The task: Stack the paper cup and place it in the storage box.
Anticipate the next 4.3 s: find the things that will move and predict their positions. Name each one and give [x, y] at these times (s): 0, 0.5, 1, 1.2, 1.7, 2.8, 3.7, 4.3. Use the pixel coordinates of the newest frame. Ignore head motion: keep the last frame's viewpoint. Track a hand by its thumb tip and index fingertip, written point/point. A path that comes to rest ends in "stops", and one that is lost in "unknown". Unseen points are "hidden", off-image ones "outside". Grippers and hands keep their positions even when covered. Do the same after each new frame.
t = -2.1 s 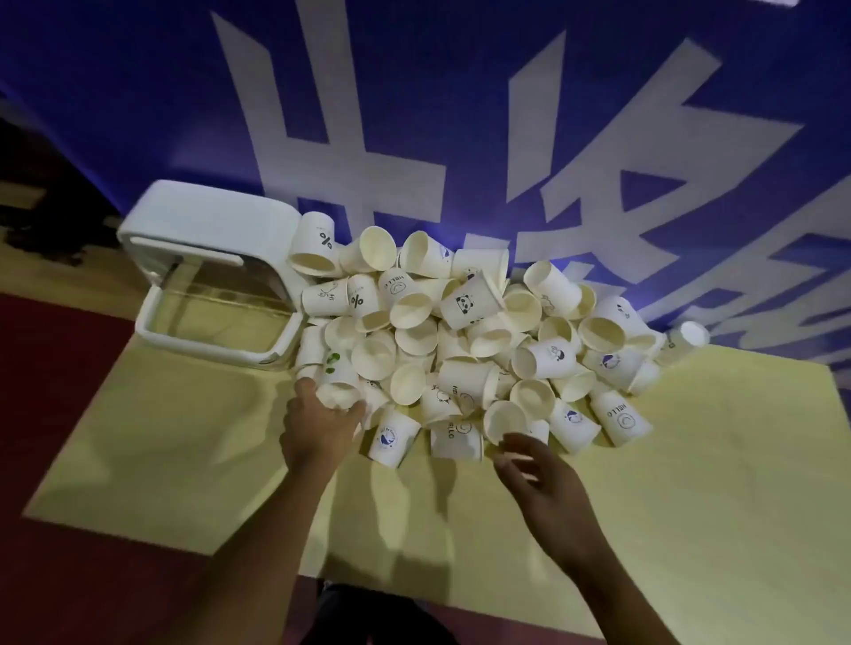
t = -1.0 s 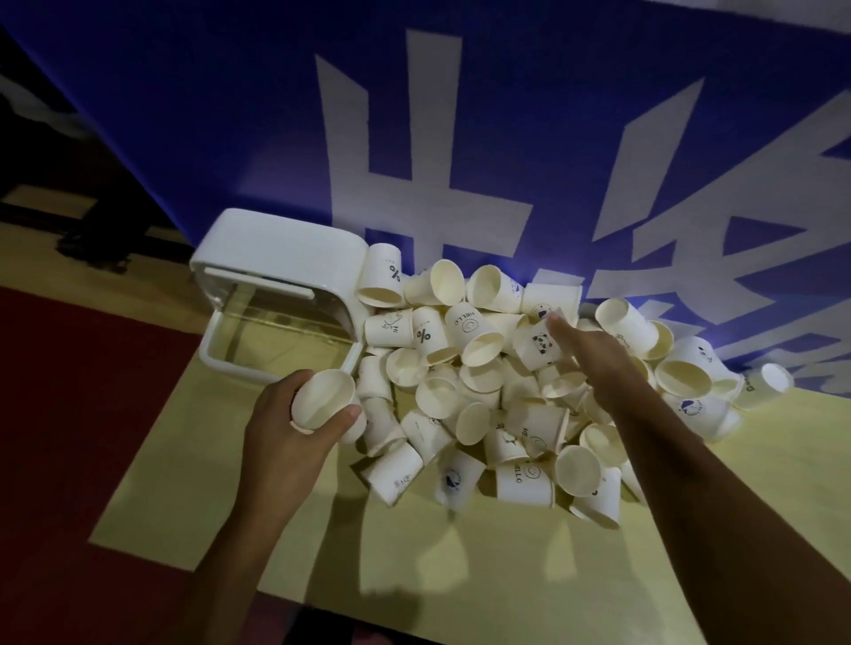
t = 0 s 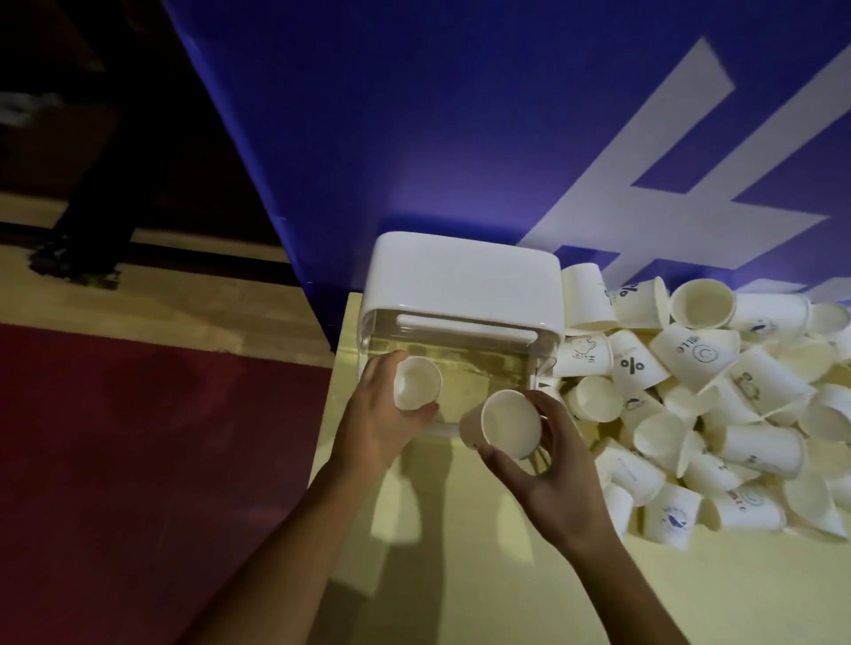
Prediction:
paper cup with panda print: [505, 424] [462, 392] [414, 389] [406, 392] [414, 391] stops
paper cup with percent sign: [586, 297] [586, 297] [586, 297] [586, 297] [586, 297] [596, 285] [682, 325] [406, 412]
paper cup with HELLO smiley: [695, 352] [695, 352] [695, 352] [695, 352] [695, 352] [694, 356] [739, 365] [554, 412]
left hand: [438, 406]/[409, 356] [437, 418]/[405, 359] [385, 378]/[394, 367] [379, 385]/[389, 368] [389, 385]/[386, 361] [570, 320]/[616, 296] [710, 370]/[666, 293] [434, 453]/[402, 376]
right hand: [482, 453]/[516, 404] [439, 417]/[477, 367] [391, 412]/[424, 355] [387, 416]/[420, 357] [413, 422]/[453, 361] [682, 397]/[729, 352] [722, 395]/[751, 326] [539, 444]/[567, 375]

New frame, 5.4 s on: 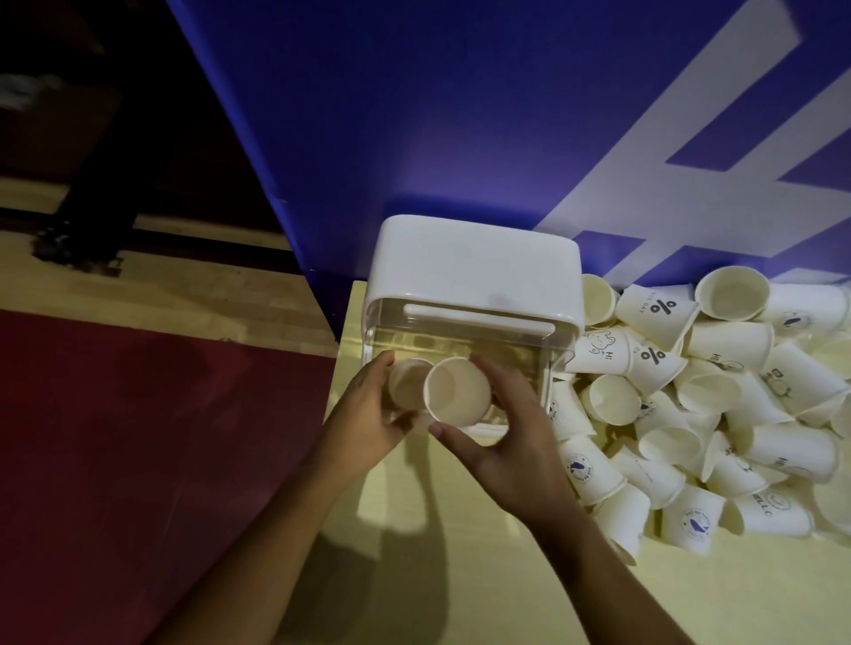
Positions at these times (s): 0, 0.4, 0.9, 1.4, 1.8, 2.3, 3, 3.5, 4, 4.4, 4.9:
paper cup with HELLO smiley: [456, 391] [416, 381] [414, 384] [417, 384] [417, 384] [417, 384] [417, 384] [417, 384] [417, 384] hidden hidden
paper cup with percent sign: [657, 314] [657, 314] [657, 314] [657, 314] [677, 320] [676, 306] [655, 321] [613, 380] [392, 414] [417, 374] [411, 382]
paper cup with blue logo: [733, 294] [733, 294] [733, 294] [733, 294] [733, 294] [733, 294] [731, 299] [767, 353] [513, 416] [510, 407] [462, 380]
left hand: [422, 419]/[406, 363] [384, 367]/[392, 351] [392, 381]/[404, 355] [617, 403]/[622, 367] [706, 356]/[728, 292] [735, 341]/[716, 267] [731, 358]/[691, 283] [693, 440]/[669, 327] [412, 462]/[383, 382] [435, 406]/[412, 344] [424, 421]/[407, 357]
right hand: [436, 424]/[471, 360] [396, 411]/[425, 352] [401, 402]/[430, 347] [612, 428]/[615, 399] outside/[848, 420] [822, 357]/[835, 318] [727, 315]/[759, 270] [760, 378]/[809, 312] [487, 453]/[526, 374] [486, 437]/[526, 374] [438, 402]/[477, 351]

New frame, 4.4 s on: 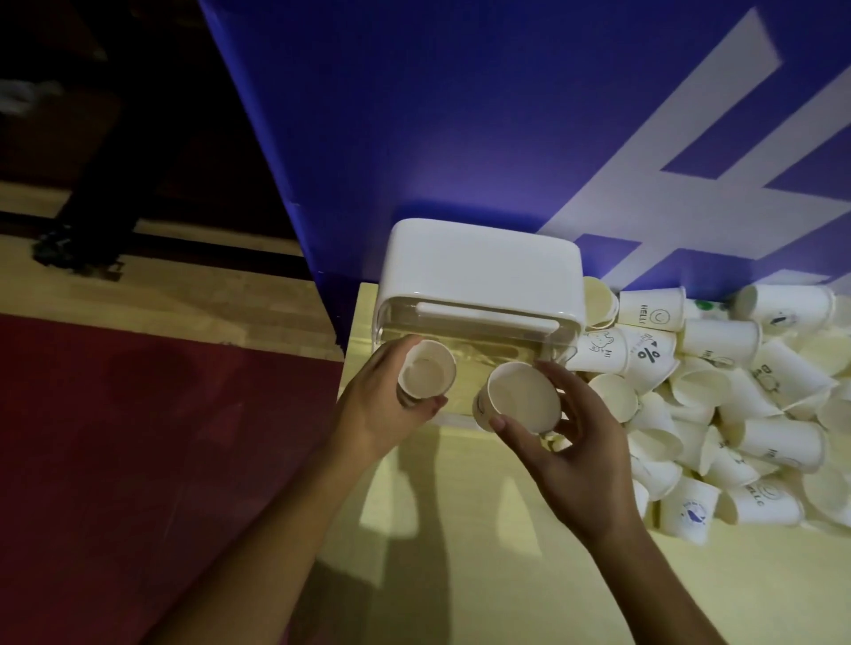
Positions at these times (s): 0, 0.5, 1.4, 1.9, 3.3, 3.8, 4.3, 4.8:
paper cup with blue logo: [520, 398] [472, 374] [425, 378] [420, 378] [420, 378] [420, 378] hidden hidden
paper cup with blue logo: [787, 309] [787, 309] [787, 309] [787, 309] [830, 324] [746, 345] [498, 399] [417, 366]
paper cup with dark logo: [846, 407] [846, 407] [846, 407] [846, 407] [850, 411] outside [629, 389] [521, 399]
left hand: [446, 399]/[422, 341] [433, 415]/[417, 354] [401, 377]/[409, 349] [652, 359]/[658, 329] outside/[815, 293] [788, 378]/[738, 311] [532, 445]/[500, 362] [443, 392]/[413, 336]
right hand: [499, 424]/[535, 365] [452, 394]/[487, 346] [410, 398]/[441, 346] [710, 409]/[713, 382] outside outside [609, 427]/[653, 354] [507, 431]/[537, 362]

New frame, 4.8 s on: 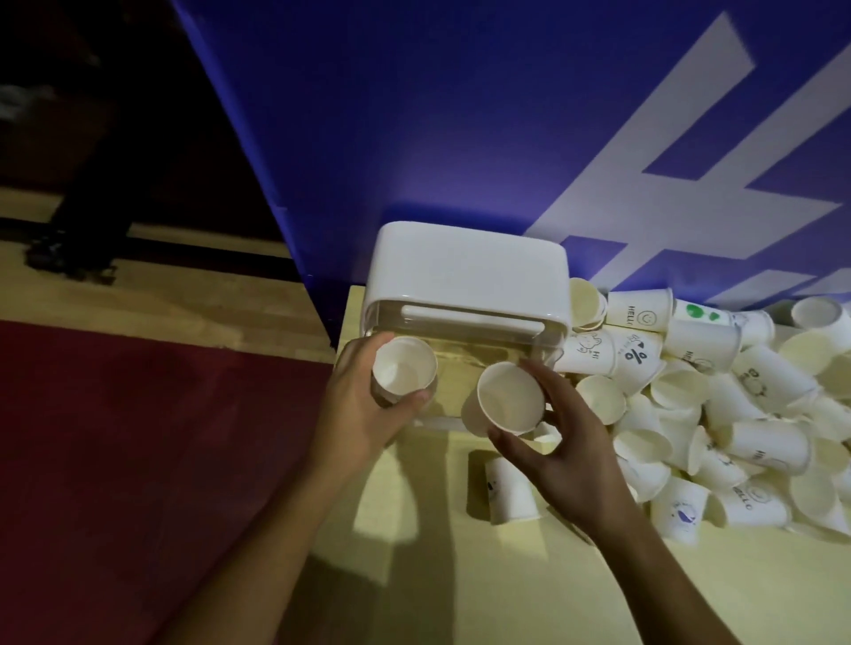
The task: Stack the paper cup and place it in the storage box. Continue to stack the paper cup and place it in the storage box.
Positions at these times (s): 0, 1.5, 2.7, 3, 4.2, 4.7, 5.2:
paper cup with dark logo: [505, 400] [418, 369] [408, 380] stops
paper cup with blue logo: [511, 489] [511, 489] [511, 489] [511, 489] [672, 511] [608, 525] [410, 475]
paper cup with black lettering: [606, 512] [606, 512] [606, 512] [606, 512] [601, 521] [586, 520] [512, 452]
left hand: [429, 394]/[399, 339] [379, 362]/[394, 344] [385, 377]/[389, 348] [411, 392]/[418, 365] [610, 513]/[578, 448] [558, 527]/[526, 461] [429, 474]/[392, 399]
right hand: [491, 433]/[521, 364] [401, 398]/[435, 339] [396, 400]/[424, 348] [463, 408]/[483, 368] [627, 563]/[595, 492] [593, 554]/[577, 482] [502, 486]/[533, 425]

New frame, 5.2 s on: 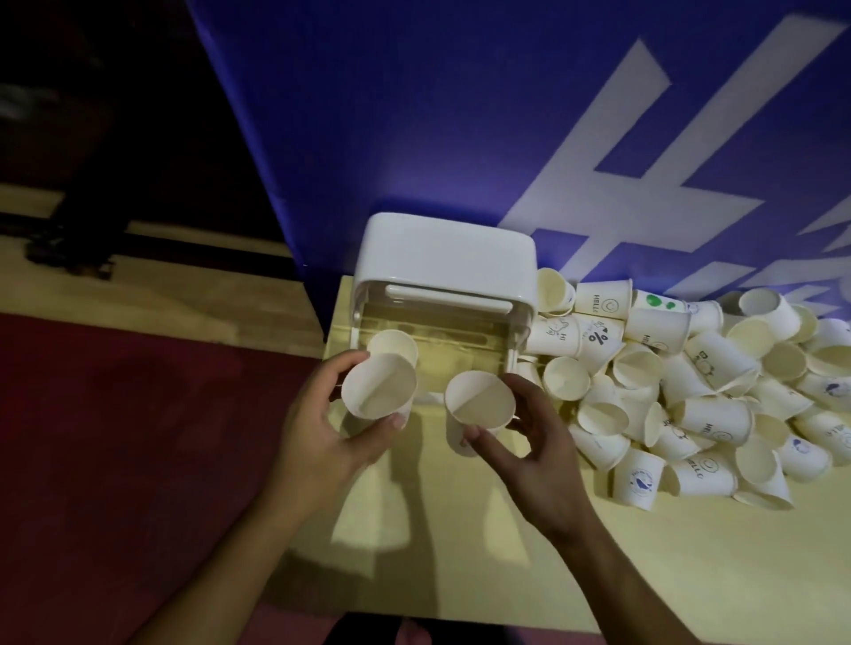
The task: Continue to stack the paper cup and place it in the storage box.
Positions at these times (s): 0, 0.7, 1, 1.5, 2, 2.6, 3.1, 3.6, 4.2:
paper cup with blue logo: [379, 390] [384, 331] [390, 324] [391, 334] [391, 349] hidden hidden hidden hidden
paper cup with black lettering: [477, 408] [467, 370] [468, 367] [465, 370] [446, 339] [396, 336] [396, 350] stops
left hand: [403, 418]/[372, 358] [406, 359]/[382, 313] [411, 350]/[388, 309] [409, 364]/[390, 321] [410, 374]/[388, 333] [361, 341]/[378, 326] [370, 345]/[381, 330] [372, 350]/[381, 328] [573, 366]/[578, 341]
right hand: [466, 432]/[494, 382] [457, 382]/[486, 341] [459, 376]/[487, 338] [456, 381]/[482, 341] [432, 361]/[464, 318] [385, 357]/[418, 317] [383, 370]/[411, 329] [382, 375]/[410, 329] [588, 388]/[594, 368]

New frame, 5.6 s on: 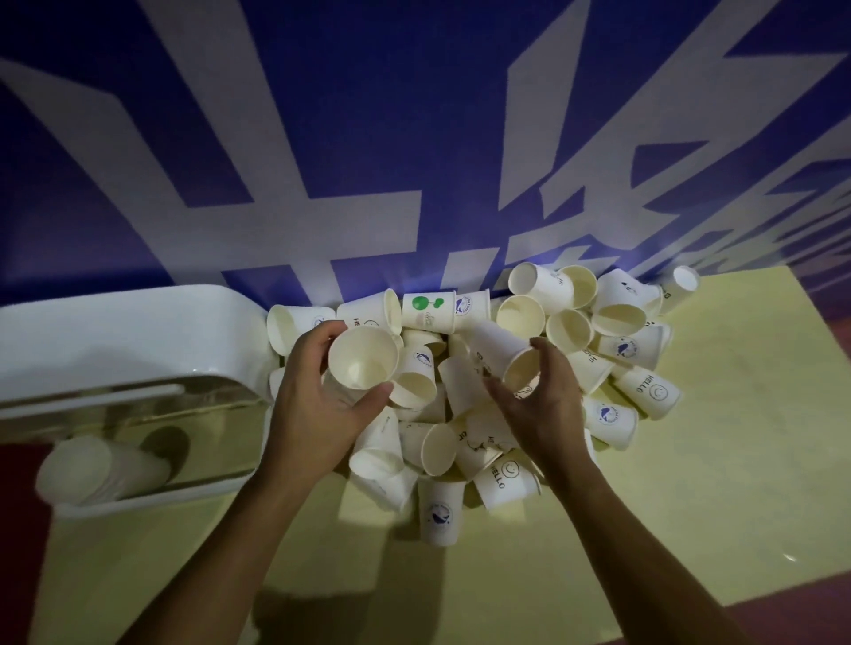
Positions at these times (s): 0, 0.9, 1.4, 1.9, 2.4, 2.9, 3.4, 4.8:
paper cup with black print: [362, 362] [17, 498] [36, 477] [80, 472] hidden hidden hidden hidden
paper cup with cartoon drawing: [503, 354] [119, 475] [88, 471] [39, 470] [63, 473] [85, 468] [76, 464] [76, 464]
left hand: [392, 386]/[347, 329] [21, 537]/outside [31, 513]/outside [76, 493]/[61, 447] [37, 520]/[14, 462] [35, 484]/[45, 446] [68, 485]/[82, 439] [390, 387]/[448, 370]
right hand: [485, 384]/[532, 341] [61, 520]/[134, 431] [31, 515]/[91, 431] outside/[47, 432] [4, 522]/[59, 443] [16, 520]/[82, 435] [193, 477]/[221, 431] [508, 452]/[527, 388]

